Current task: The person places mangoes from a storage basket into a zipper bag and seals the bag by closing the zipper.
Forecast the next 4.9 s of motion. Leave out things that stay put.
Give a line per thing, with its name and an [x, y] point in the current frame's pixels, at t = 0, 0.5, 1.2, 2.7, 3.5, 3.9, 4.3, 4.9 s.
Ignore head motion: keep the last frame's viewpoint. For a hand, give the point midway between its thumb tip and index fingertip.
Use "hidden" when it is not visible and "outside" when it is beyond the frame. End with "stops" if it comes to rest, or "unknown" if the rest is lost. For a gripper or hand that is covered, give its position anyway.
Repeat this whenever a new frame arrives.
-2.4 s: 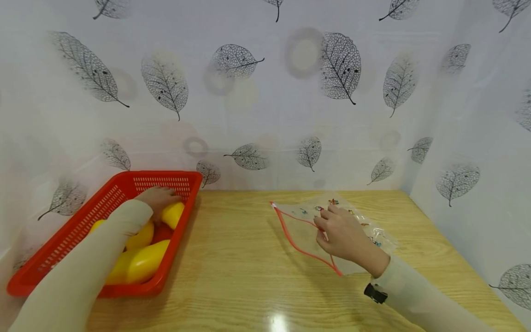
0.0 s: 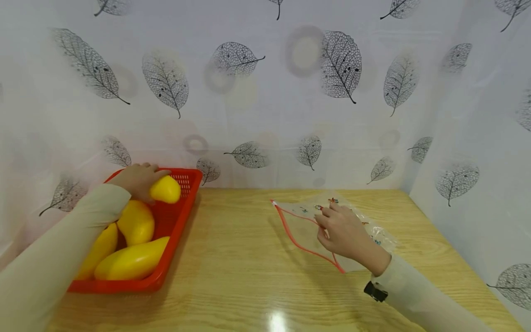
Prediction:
yellow mango: [159, 188] [160, 187] [161, 187] [194, 189] [205, 192] [213, 194] [225, 200] [240, 207]
left hand: [162, 189] [163, 185] [164, 185] [197, 190] [209, 193] [216, 196] [227, 204] [241, 211]

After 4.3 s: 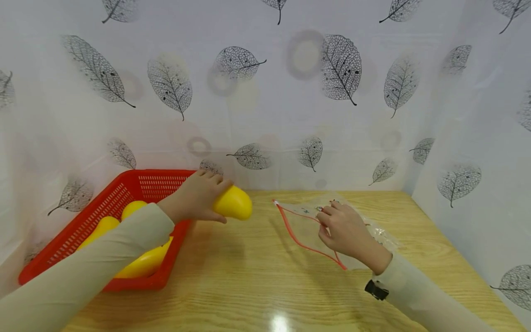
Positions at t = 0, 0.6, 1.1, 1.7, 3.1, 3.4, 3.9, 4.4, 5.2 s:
yellow mango: [227, 200] [242, 207] [262, 216] [271, 221] [287, 227] [294, 231] [300, 234] [305, 237] [312, 240]
left hand: [229, 204] [243, 211] [261, 219] [270, 223] [286, 229] [293, 231] [300, 234] [303, 237] [310, 239]

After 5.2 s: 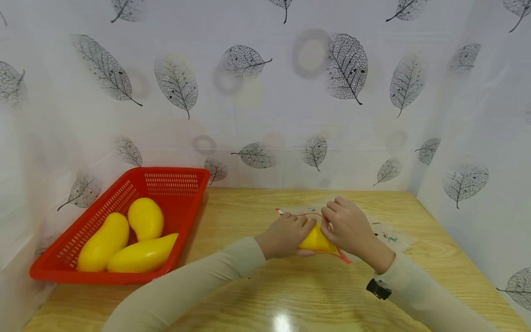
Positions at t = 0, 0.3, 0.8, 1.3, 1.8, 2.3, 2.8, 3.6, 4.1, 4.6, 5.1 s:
yellow mango: [316, 239] [319, 243] [323, 250] [320, 250] [319, 246] [329, 242] [327, 245] [328, 245] [322, 245] [322, 244] [327, 236]
clear zipper bag with red seal: [342, 231] [341, 233] [343, 237] [344, 238] [344, 237] [350, 237] [352, 238] [351, 238] [344, 235] [342, 236] [341, 231]
left hand: [314, 238] [319, 244] [320, 254] [312, 255] [305, 242] [314, 240] [304, 241] [294, 222] [294, 216] [292, 214] [293, 206]
right hand: [327, 221] [327, 221] [328, 220] [333, 219] [332, 219] [332, 219] [335, 218] [338, 218] [341, 225] [344, 253] [360, 236]

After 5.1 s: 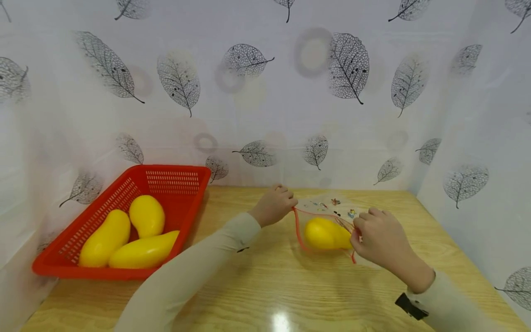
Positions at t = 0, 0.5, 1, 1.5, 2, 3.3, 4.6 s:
yellow mango: [328, 234] [345, 207] [345, 207] [337, 211] [332, 210] hidden hidden
clear zipper bag with red seal: [342, 230] [351, 207] [351, 208] [336, 218] [335, 220] [328, 224] [327, 224]
left hand: [294, 205] [305, 174] [304, 173] [290, 186] [288, 190] [263, 201] [183, 189]
right hand: [361, 235] [383, 189] [380, 190] [349, 214] [342, 213] [327, 212] [326, 214]

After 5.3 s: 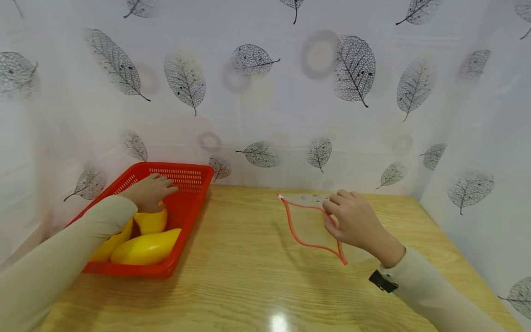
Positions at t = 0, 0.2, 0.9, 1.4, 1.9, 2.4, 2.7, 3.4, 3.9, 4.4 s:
yellow mango: [150, 215] [150, 215] [152, 214] [153, 215] [155, 214] [160, 213] [164, 213] [174, 211] stops
left hand: [170, 199] [167, 202] [154, 208] [152, 213] [155, 213] [163, 213] [168, 213] [177, 209] stops

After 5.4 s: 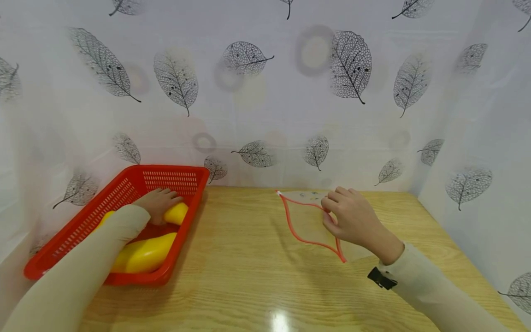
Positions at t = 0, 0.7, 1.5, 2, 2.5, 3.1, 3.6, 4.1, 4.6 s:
yellow mango: [171, 213] [170, 212] [169, 211] [165, 207] [159, 201] [154, 194] [155, 190] [169, 191] [187, 194]
left hand: [175, 214] [175, 214] [174, 212] [168, 207] [162, 202] [156, 196] [159, 191] [173, 191] [193, 195]

